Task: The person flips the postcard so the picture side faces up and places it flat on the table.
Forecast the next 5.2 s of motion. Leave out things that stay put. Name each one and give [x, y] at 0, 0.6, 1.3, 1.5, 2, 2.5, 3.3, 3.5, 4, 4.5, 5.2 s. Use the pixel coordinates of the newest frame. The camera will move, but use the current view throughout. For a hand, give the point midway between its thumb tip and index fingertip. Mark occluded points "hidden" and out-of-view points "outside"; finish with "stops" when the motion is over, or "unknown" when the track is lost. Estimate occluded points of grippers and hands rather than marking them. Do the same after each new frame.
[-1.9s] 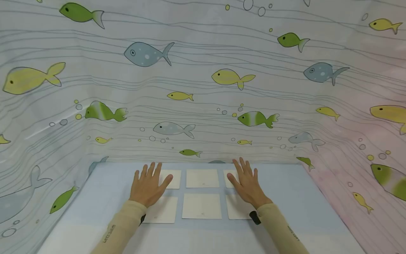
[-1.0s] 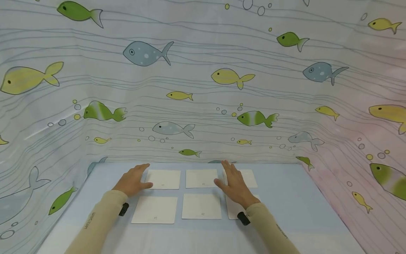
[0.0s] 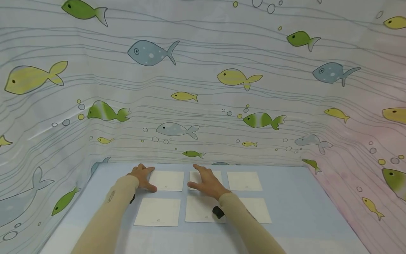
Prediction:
left hand: [150, 180] [150, 181] [151, 178] [149, 179] [147, 171] [147, 173] [147, 175] [146, 176] [146, 188] [147, 191] [149, 187]
right hand: [187, 175] [183, 176] [181, 175] [179, 178] [178, 179] [179, 180] [178, 178] [176, 179] [173, 192] [175, 193] [176, 189]

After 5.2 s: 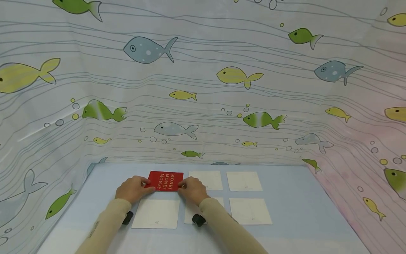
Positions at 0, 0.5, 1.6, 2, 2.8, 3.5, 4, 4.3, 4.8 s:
left hand: [147, 189] [146, 188] [146, 187] [145, 196] [141, 210] [141, 209] [141, 205] [137, 198] [136, 201]
right hand: [174, 190] [174, 190] [173, 188] [174, 193] [169, 207] [171, 209] [172, 209] stops

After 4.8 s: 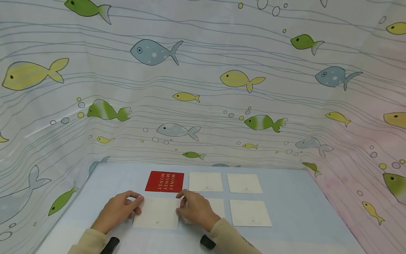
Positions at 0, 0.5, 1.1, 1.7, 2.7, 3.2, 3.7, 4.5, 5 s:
pale pink postcard with white back: [157, 212] [157, 213] [157, 211] [158, 209] [158, 204] [158, 209] stops
left hand: [138, 200] [138, 199] [138, 199] [139, 199] [138, 202] [136, 211] [136, 218] stops
right hand: [173, 206] [173, 208] [172, 208] [173, 204] [169, 206] [169, 216] [168, 220] stops

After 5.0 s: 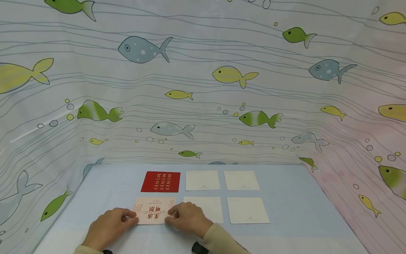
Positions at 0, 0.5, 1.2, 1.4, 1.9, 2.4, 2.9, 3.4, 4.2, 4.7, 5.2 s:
left hand: [132, 222] [137, 218] [145, 208] [150, 204] [162, 193] [176, 186] [185, 178] [184, 180] [184, 172] stops
right hand: [162, 220] [164, 220] [179, 201] [186, 195] [206, 183] [213, 184] [212, 182] [214, 177] [214, 176] stops

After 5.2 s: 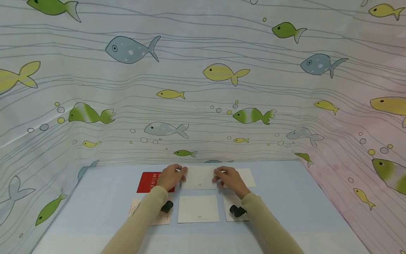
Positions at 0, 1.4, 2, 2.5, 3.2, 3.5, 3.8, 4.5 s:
left hand: [181, 171] [183, 182] [183, 191] [182, 191] [183, 189] [182, 188] [182, 189] [180, 198]
right hand: [211, 172] [210, 180] [208, 189] [208, 191] [208, 188] [209, 187] [208, 187] [209, 194]

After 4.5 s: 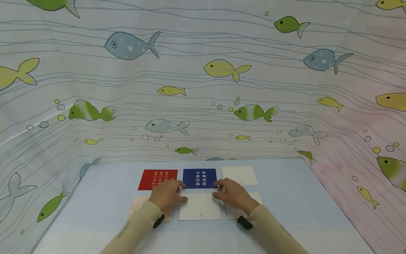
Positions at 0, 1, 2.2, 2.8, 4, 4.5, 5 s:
left hand: [182, 196] [183, 199] [179, 199] [181, 197] [182, 207] [182, 213] [180, 223]
right hand: [210, 192] [212, 199] [214, 198] [215, 197] [215, 203] [215, 209] [214, 219]

